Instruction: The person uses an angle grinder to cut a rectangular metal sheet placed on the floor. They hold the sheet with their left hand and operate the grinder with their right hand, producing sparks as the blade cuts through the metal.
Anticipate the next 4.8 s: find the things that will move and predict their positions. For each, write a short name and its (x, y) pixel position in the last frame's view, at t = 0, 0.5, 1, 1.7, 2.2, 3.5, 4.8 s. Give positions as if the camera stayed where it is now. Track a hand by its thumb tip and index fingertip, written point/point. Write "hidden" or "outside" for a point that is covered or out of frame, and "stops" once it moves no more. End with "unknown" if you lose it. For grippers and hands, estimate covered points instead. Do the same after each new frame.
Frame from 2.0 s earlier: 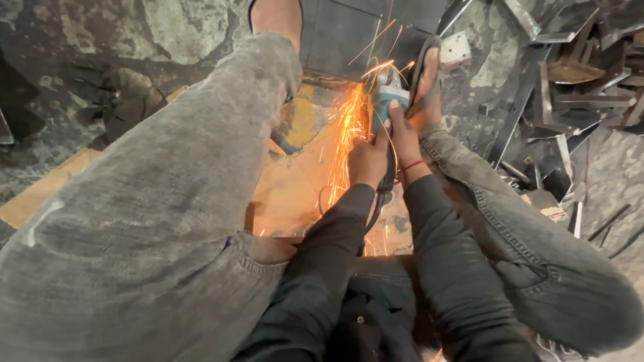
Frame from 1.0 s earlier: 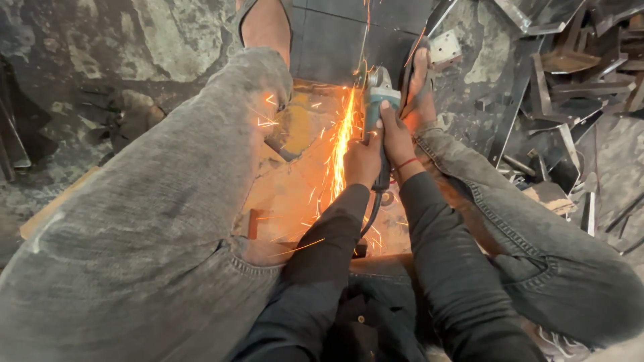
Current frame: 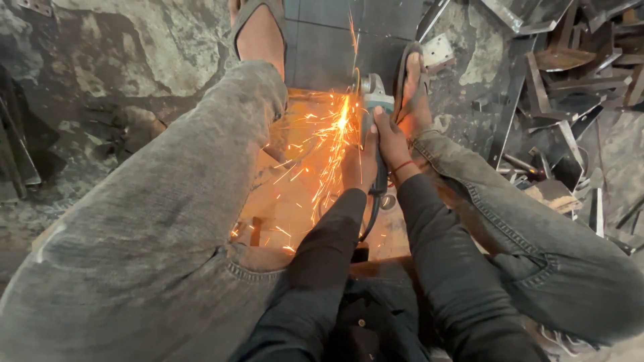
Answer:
teal angle grinder: (376, 110) (372, 103) (376, 101) (375, 97) (376, 96) (382, 89) (382, 88)
left hand: (372, 130)/(367, 151) (368, 133)/(359, 144) (369, 121)/(361, 148) (370, 115)/(362, 144) (371, 113)/(370, 144) (374, 107)/(377, 135) (375, 106)/(377, 136)
right hand: (379, 109)/(371, 117) (376, 105)/(371, 116) (381, 101)/(373, 112) (378, 98)/(373, 111) (379, 96)/(374, 104) (383, 89)/(375, 104) (381, 89)/(372, 104)

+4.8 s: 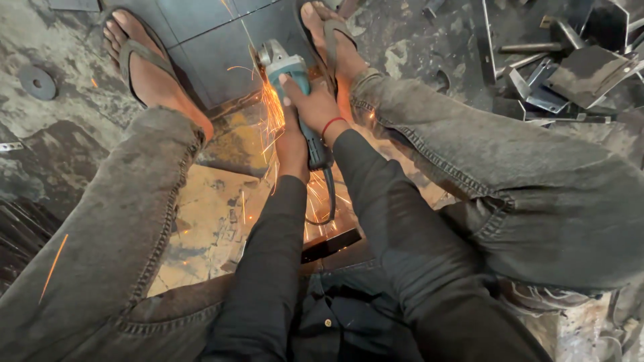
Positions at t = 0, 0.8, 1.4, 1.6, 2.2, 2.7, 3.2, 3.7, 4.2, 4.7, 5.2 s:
teal angle grinder: (289, 77) (285, 73) (286, 73) (287, 78) (286, 74) (285, 72) (285, 72) (286, 70) (285, 66) (285, 71) (285, 65)
left hand: (284, 102)/(312, 126) (283, 100)/(310, 120) (284, 98)/(312, 121) (283, 100)/(312, 123) (283, 96)/(310, 121) (281, 97)/(309, 112) stops
right hand: (282, 81)/(300, 93) (281, 78)/(303, 86) (280, 76)/(297, 90) (281, 77)/(300, 89) (281, 74)/(295, 84) (280, 74)/(297, 89) (278, 74)/(295, 86) (280, 71)/(296, 80) (281, 70)/(292, 80) (278, 73)/(295, 85) (278, 66)/(292, 77)

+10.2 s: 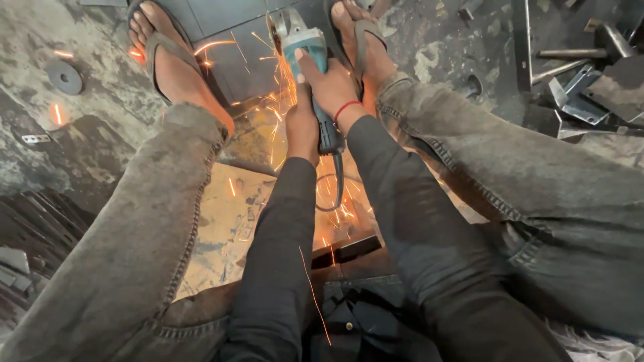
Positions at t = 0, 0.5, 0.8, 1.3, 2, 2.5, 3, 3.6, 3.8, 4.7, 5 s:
teal angle grinder: (305, 51) (305, 45) (305, 47) (304, 42) (306, 47) (306, 52) (304, 43) stops
left hand: (297, 78)/(326, 98) (297, 75)/(325, 100) (298, 77)/(324, 97) (296, 69)/(325, 89) (299, 77)/(326, 92) (298, 75)/(324, 84) (298, 68)/(329, 97) (297, 70)/(326, 92) (296, 71)/(325, 89) (297, 71)/(325, 93) (296, 70)/(324, 83)

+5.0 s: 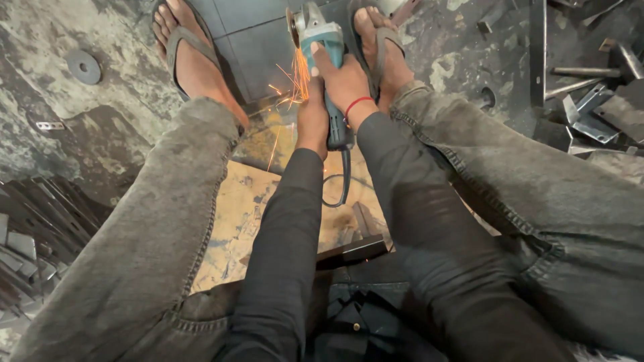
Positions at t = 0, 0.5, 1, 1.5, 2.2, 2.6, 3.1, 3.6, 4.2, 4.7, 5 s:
teal angle grinder: (322, 45) (322, 48) (323, 65) (333, 76) (350, 123) (340, 107) (321, 60) (309, 43) (298, 40) (302, 35) (301, 35)
left hand: (312, 74)/(338, 88) (313, 72)/(338, 86) (314, 89)/(337, 115) (335, 106)/(334, 129) (353, 179)/(349, 178) (341, 151)/(338, 159) (317, 87)/(321, 113) (301, 62)/(308, 91) (293, 55)/(306, 88) stops
right hand: (315, 51)/(336, 70) (316, 48)/(332, 65) (319, 67)/(328, 81) (335, 81)/(333, 83) (365, 130)/(356, 127) (352, 110)/(344, 114) (330, 55)/(332, 74) (318, 35)/(326, 57) (301, 27)/outside (310, 23)/outside (311, 23)/outside

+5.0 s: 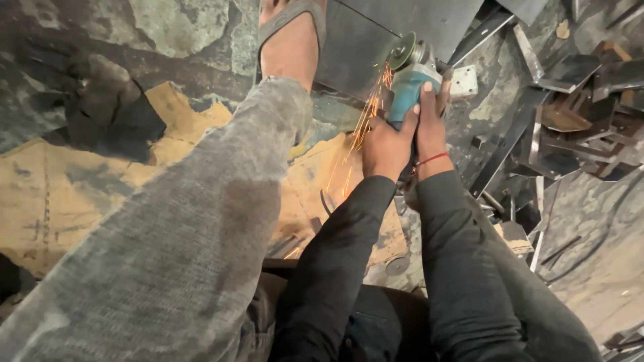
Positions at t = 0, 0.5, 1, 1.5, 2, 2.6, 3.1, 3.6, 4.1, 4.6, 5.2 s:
left hand: (418, 110)/(382, 128) (415, 109)/(382, 129) (412, 106)/(380, 127) (407, 107)/(377, 126) (409, 108)/(379, 128) (407, 105)/(383, 122) (410, 104)/(377, 123) (407, 103)/(381, 123) (409, 100)/(376, 118) (409, 99)/(381, 112) (411, 97)/(382, 113)
right hand: (430, 90)/(445, 81) (430, 91)/(444, 81) (427, 84)/(441, 82) (421, 86)/(442, 77) (421, 85)/(444, 72) (421, 83)/(440, 74) (423, 82)/(443, 71) (421, 80)/(441, 69) (422, 78)/(436, 71) (422, 80)/(438, 73) (426, 75)/(434, 69)

